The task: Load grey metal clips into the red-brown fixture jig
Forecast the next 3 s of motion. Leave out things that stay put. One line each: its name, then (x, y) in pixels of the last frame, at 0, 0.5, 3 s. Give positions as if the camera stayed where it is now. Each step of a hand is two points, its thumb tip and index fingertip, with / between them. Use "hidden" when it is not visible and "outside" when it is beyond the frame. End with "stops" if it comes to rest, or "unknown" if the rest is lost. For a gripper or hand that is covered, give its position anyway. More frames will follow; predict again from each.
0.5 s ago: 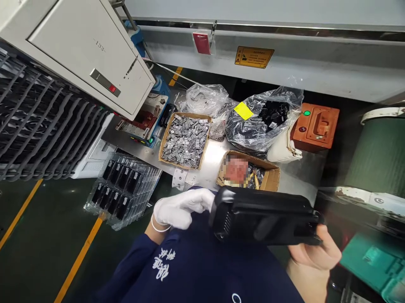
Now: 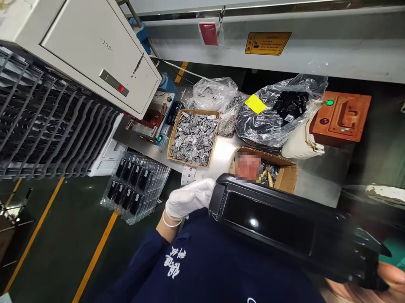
black plastic housing: (294, 233) (278, 219) (231, 201)
yellow-handled cutting pliers: (268, 178) (268, 178) (265, 193)
left hand: (192, 196)/(213, 196) (196, 177)/(214, 179) (194, 190)/(237, 182)

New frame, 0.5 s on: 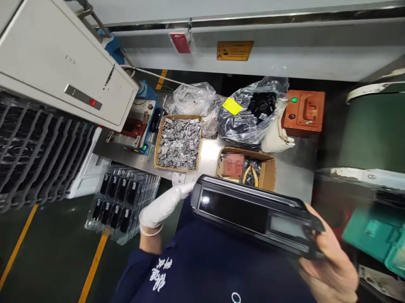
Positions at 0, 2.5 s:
black plastic housing: (257, 215) (213, 206)
yellow-handled cutting pliers: (251, 174) (242, 193)
left hand: (179, 186)/(198, 185) (175, 201)/(218, 185)
right hand: (303, 224)/(283, 211) (254, 194)/(224, 170)

